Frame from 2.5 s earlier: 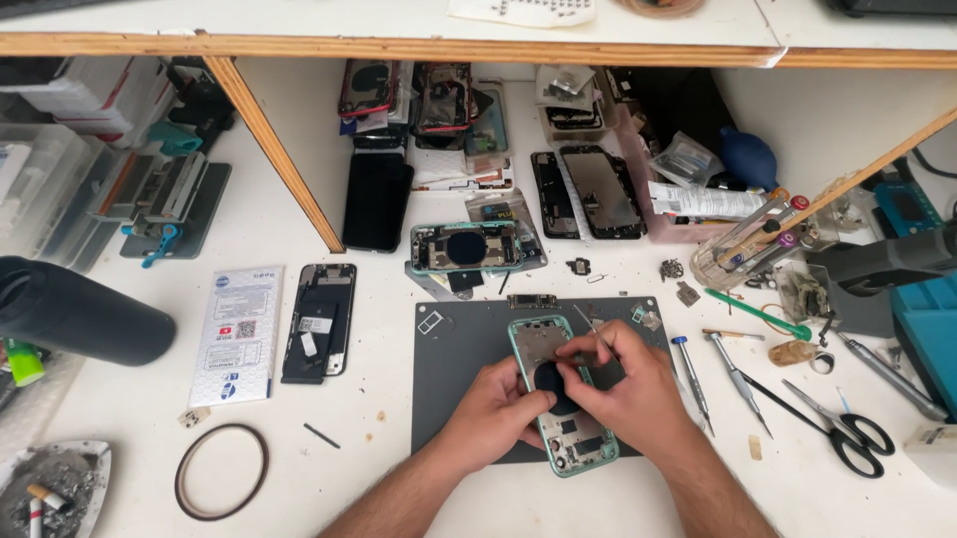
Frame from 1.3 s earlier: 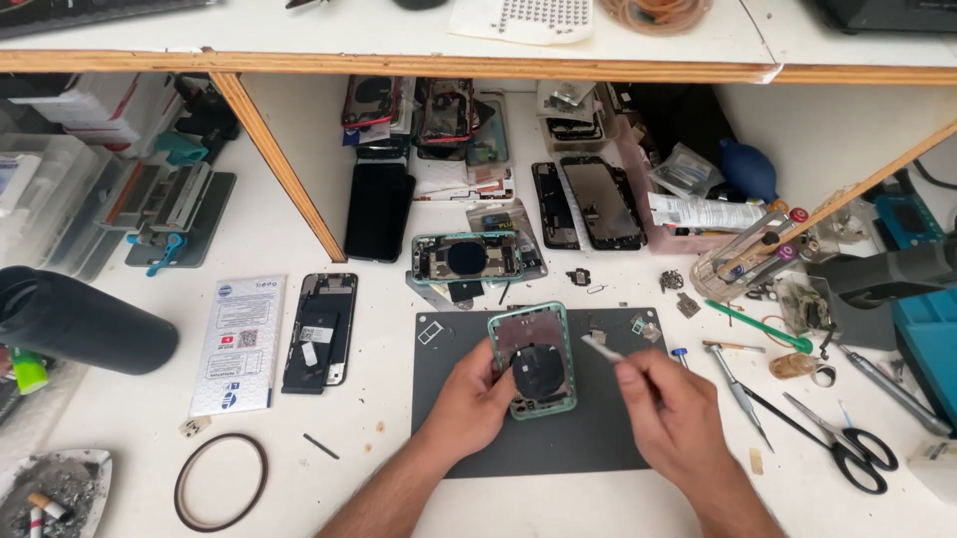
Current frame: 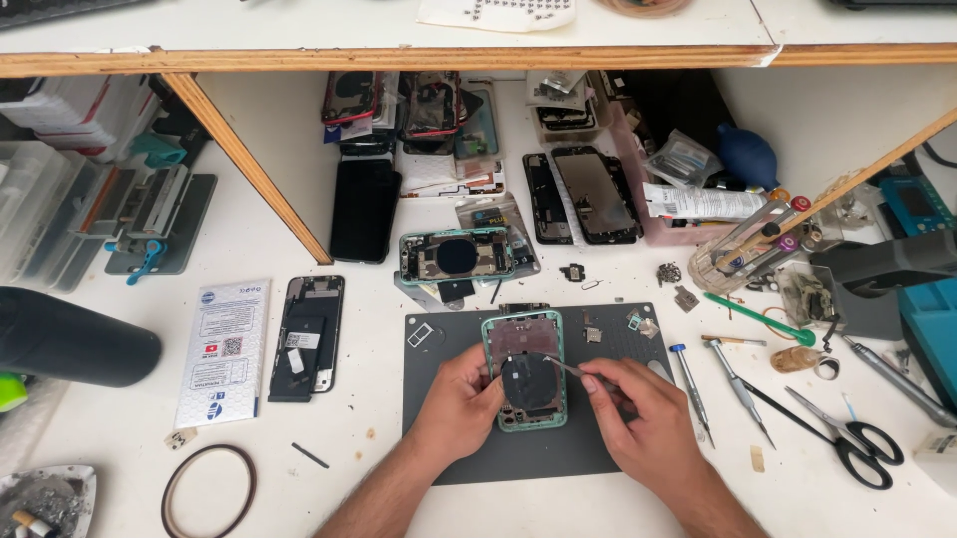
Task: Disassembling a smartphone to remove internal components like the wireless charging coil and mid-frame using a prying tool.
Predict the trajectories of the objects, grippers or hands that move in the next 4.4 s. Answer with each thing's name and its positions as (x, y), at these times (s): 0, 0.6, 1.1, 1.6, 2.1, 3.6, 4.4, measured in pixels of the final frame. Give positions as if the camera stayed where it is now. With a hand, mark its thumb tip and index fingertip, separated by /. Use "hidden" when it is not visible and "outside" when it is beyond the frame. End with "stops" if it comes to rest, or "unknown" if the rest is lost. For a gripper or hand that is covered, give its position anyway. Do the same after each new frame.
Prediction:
mint green phone housing with charging coil: (526, 371) (535, 379) (527, 371) (531, 377) (532, 377) (538, 392) (539, 394)
thin metal prying tool: (580, 374) (580, 375) (581, 373) (585, 377) (582, 378) (575, 336) (586, 315)
left hand: (517, 366)/(532, 351) (525, 374)/(543, 360) (520, 368)/(532, 353) (522, 373)/(537, 360) (526, 372)/(538, 367) (528, 383)/(540, 380) (530, 383)/(540, 381)
right hand: (591, 382)/(583, 370) (587, 384)/(580, 373) (599, 379)/(595, 377) (594, 381)/(588, 373) (589, 383)/(584, 375) (553, 367)/(591, 373) (559, 363)/(602, 365)

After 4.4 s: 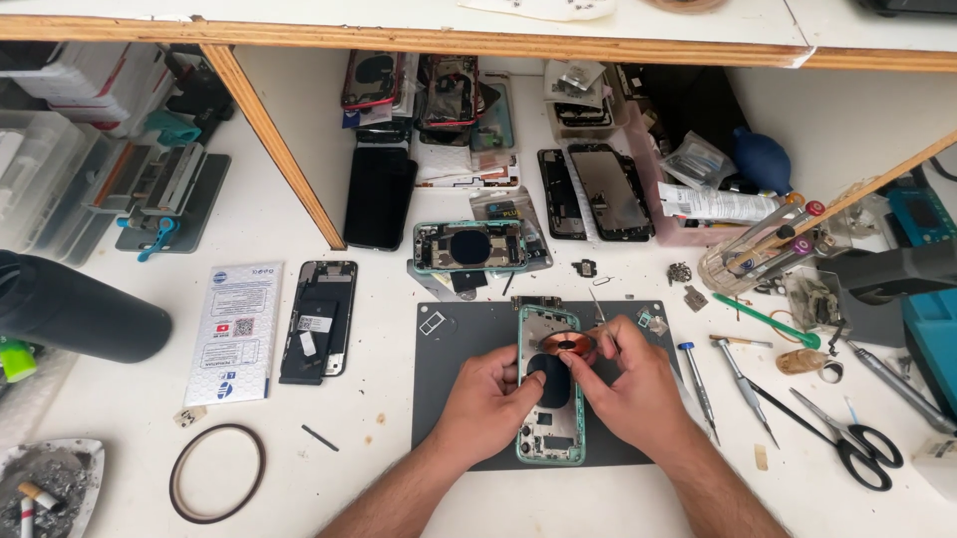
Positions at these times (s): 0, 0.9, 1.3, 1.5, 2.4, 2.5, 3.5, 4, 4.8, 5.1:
thin metal prying tool: (600, 309) (605, 343) (582, 378) (575, 370) (574, 371) (577, 372) (587, 369) (708, 443) (706, 456) (684, 423)
left hand: (541, 375)/(551, 373) (531, 347)/(543, 342) (522, 338)/(533, 344) (522, 340)/(529, 361) (527, 344)/(539, 355) (529, 344)/(542, 352) (526, 343)/(540, 351) (530, 352)/(543, 360) stops
right hand: (570, 356)/(613, 360) (618, 363)/(630, 391) (589, 394)/(584, 367) (583, 387)/(576, 363) (582, 388)/(575, 367) (585, 389)/(578, 368) (596, 383)/(587, 365) (719, 458)/(706, 438) (716, 470)/(704, 450) (699, 444)/(691, 421)

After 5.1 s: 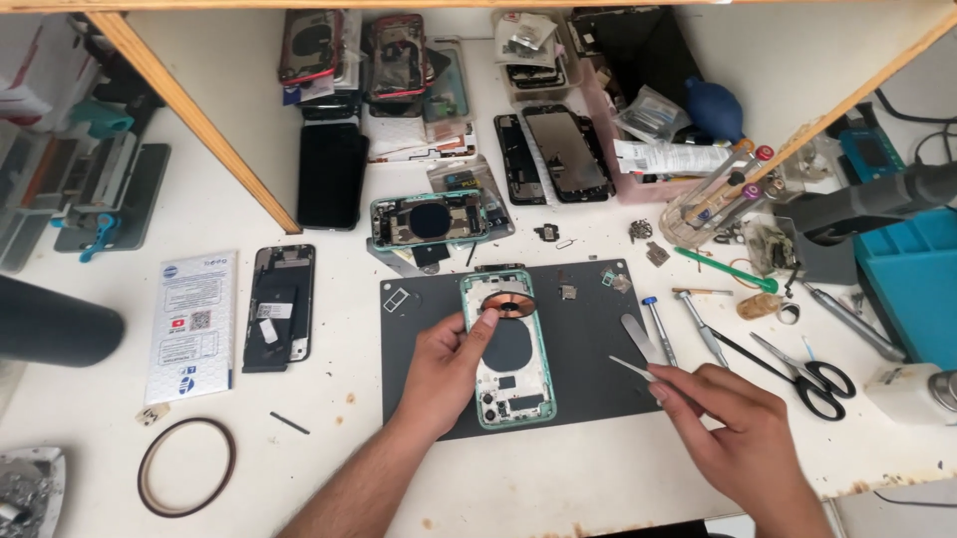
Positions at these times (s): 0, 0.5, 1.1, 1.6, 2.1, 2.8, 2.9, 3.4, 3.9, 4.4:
thin metal prying tool: (644, 374) (549, 342) (541, 338) (548, 335) (550, 336) (551, 334) (550, 334) (547, 334) (543, 337) (562, 345)
left hand: (490, 315)/(505, 326) (493, 316)/(507, 329) (492, 316)/(502, 341) (492, 316)/(497, 347) (493, 316)/(508, 335) (497, 318)/(503, 346) (496, 318)/(504, 344) (494, 318)/(499, 349) (500, 323)/(518, 321) (500, 335)/(513, 326)
right hand: (659, 391)/(650, 371) (563, 355)/(557, 336) (555, 350)/(548, 334) (560, 347)/(553, 329) (561, 348)/(552, 329) (563, 346)/(552, 326) (563, 347)/(552, 325) (561, 348)/(550, 325) (555, 351)/(544, 330) (556, 353)/(554, 331)

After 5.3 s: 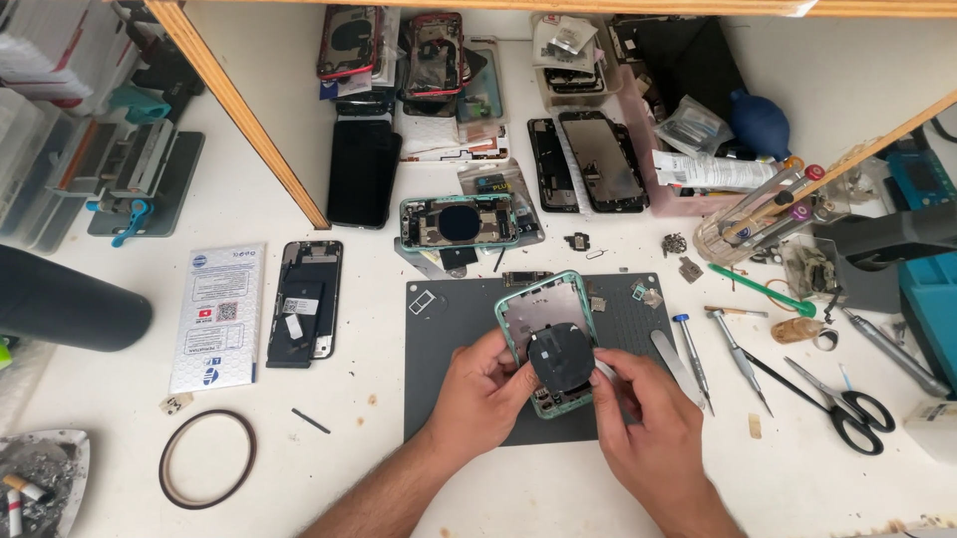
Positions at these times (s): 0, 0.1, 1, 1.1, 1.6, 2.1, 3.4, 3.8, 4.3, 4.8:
mint green phone housing with charging coil: (550, 344) (550, 344) (539, 349) (542, 358) (550, 376) (552, 377) (536, 367) stops
thin metal prying tool: (607, 372) (604, 371) (632, 376) (644, 360) (595, 336) (605, 327) (568, 353) stops
left hand: (545, 358)/(548, 353) (549, 358)/(551, 345) (532, 342)/(538, 326) (535, 342)/(542, 330) (542, 358)/(541, 372) (543, 360)/(554, 357) (521, 325)/(532, 349) (520, 324)/(528, 354) (523, 327)/(517, 368) (524, 326)/(537, 358)
right hand: (599, 377)/(600, 358) (596, 377)/(596, 356) (611, 391)/(650, 410) (597, 378)/(639, 384) (564, 350)/(595, 358) (565, 348)/(609, 355) (583, 371)/(573, 350) (578, 374)/(568, 350) stops

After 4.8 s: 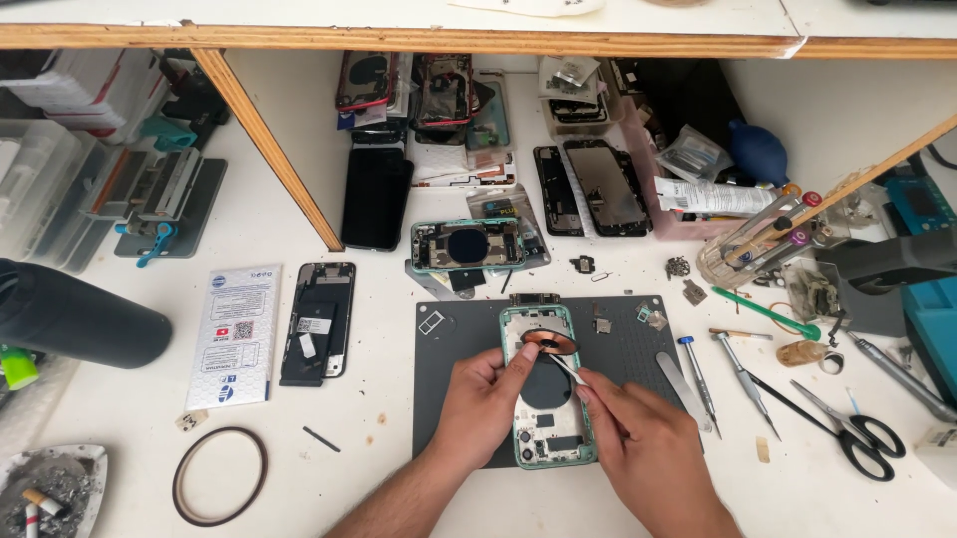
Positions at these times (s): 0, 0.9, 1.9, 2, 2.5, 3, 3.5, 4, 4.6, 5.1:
mint green phone housing with charging coil: (547, 386) (547, 382) (575, 301) (569, 303) (566, 306) (572, 308) stops
thin metal prying tool: (576, 378) (573, 376) (598, 290) (597, 292) (594, 295) (595, 296) (596, 297) stops
left hand: (532, 346)/(546, 378) (530, 345)/(509, 395) (572, 252)/(578, 247) (564, 251)/(578, 251) (566, 252)/(523, 269) (570, 256)/(579, 259) (577, 258)/(591, 263) stops
right hand: (586, 399)/(581, 372) (582, 400)/(578, 374) (608, 312)/(606, 283) (607, 314)/(606, 283) (601, 315)/(598, 290) (602, 318)/(598, 288) (601, 319)/(600, 292) stops

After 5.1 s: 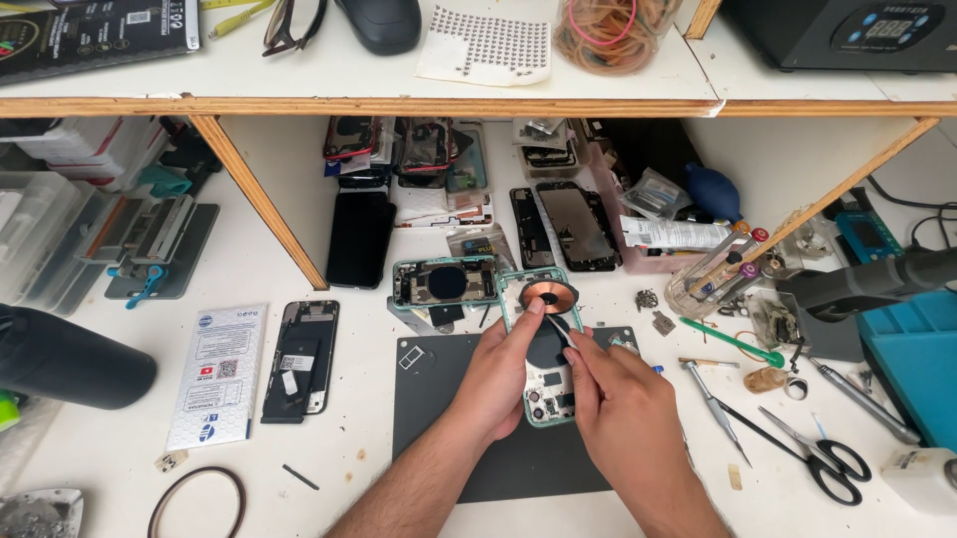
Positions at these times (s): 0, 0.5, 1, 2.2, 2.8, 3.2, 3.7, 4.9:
thin metal prying tool: (568, 338) (571, 336) (572, 336) (571, 335) (569, 338) (568, 338) (570, 336) (633, 357)
right hand: (575, 357)/(571, 331) (580, 360)/(579, 332) (578, 357)/(579, 331) (576, 356)/(574, 331) (576, 356)/(573, 332) (575, 356)/(572, 333) (578, 357)/(575, 333) (601, 366)/(634, 395)

